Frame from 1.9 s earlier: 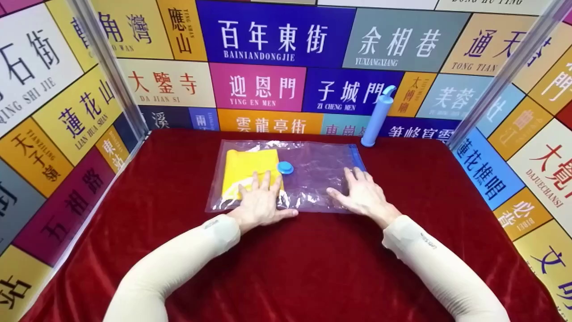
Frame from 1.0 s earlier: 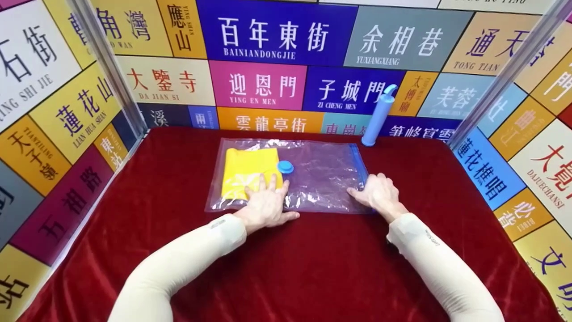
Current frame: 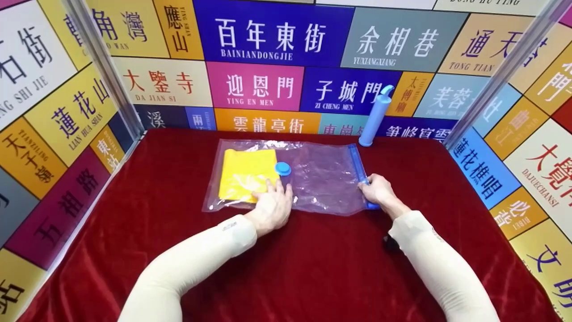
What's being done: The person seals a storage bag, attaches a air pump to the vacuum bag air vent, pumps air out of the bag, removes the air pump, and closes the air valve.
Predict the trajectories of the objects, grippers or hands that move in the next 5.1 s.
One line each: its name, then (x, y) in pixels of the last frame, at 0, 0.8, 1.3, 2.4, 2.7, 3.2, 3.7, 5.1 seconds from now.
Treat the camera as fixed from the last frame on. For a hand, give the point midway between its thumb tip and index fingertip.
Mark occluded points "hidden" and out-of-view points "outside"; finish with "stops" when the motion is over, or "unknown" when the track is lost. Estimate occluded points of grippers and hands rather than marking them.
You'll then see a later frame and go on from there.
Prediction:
clear vacuum bag with yellow cloth: (288, 176) (282, 178) (271, 178) (257, 178) (256, 178) (256, 176) stops
small blue sealing slider clip: (372, 206) (364, 212) (352, 216) (321, 226) (318, 221) (317, 210) (315, 202) (307, 174)
round blue valve cap: (282, 168) (276, 169) (266, 170) (253, 168) stops
left hand: (293, 192) (280, 191) (267, 192) (253, 195) (277, 199) (313, 202) (315, 198) (309, 183)
right hand: (367, 182) (357, 188) (348, 191) (323, 197) (322, 194) (322, 187) (323, 184) (314, 169)

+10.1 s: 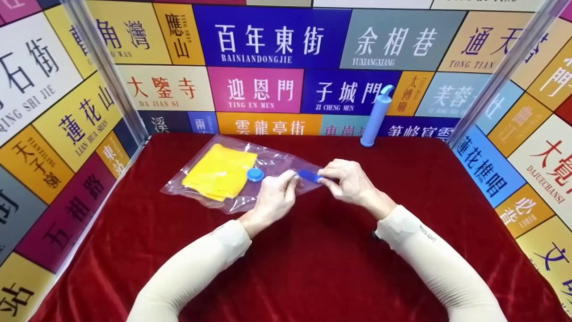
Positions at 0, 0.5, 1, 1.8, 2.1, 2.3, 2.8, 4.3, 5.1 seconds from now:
small blue sealing slider clip: (318, 178) (319, 178) (319, 177) (320, 175) (321, 175) (321, 176) (323, 174) (327, 172) (332, 172)
right hand: (323, 176) (323, 175) (323, 174) (324, 174) (324, 172) (325, 172) (327, 171) (329, 169) (334, 169)

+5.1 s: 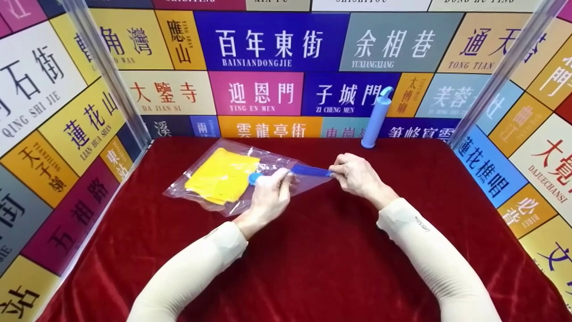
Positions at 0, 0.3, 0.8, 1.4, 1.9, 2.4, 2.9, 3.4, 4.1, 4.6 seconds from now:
small blue sealing slider clip: (333, 174) (333, 173) (336, 173) (338, 172) (338, 171) (341, 171) (345, 171) (350, 168) (348, 164) (345, 160)
left hand: (301, 172) (300, 172) (299, 171) (299, 172) (298, 172) (298, 172) (298, 171) (299, 171) (315, 182) (327, 200)
right hand: (334, 171) (335, 169) (339, 169) (341, 168) (342, 168) (346, 168) (350, 169) (353, 166) (336, 167) (336, 172)

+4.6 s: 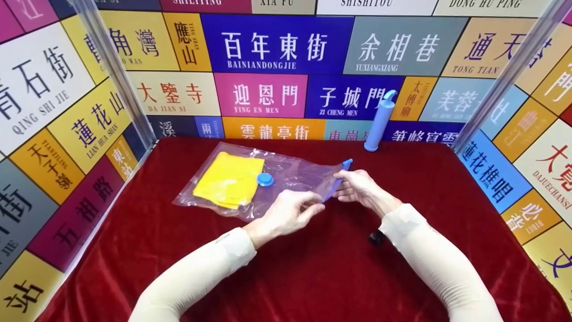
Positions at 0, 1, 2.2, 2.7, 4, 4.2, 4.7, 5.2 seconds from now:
clear vacuum bag with yellow cloth: (265, 183) (273, 186) (282, 188) (291, 191) (308, 199) stops
small blue sealing slider clip: (348, 163) (345, 148) (352, 143) (359, 149) (371, 164) stops
round blue valve cap: (265, 179) (266, 177) (273, 179) (280, 182) (299, 189) stops
left hand: (329, 202) (267, 175) (226, 184) (233, 189) (252, 195) (251, 191) (271, 180) (293, 178)
right hand: (338, 175) (342, 177) (354, 178) (364, 181) (384, 193) (383, 192) (367, 187) (343, 186)

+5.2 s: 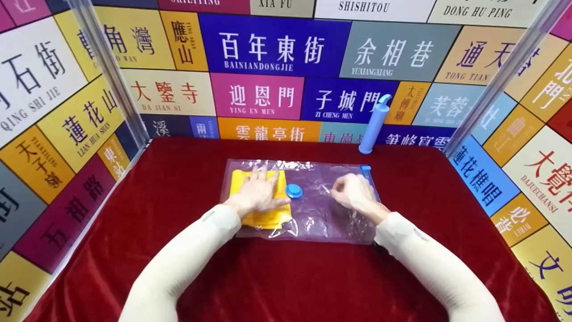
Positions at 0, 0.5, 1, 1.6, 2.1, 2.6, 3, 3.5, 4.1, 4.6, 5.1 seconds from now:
left hand: (289, 180) (301, 184) (301, 188) unknown
right hand: (338, 188) (312, 189) (302, 187) (297, 187) stops

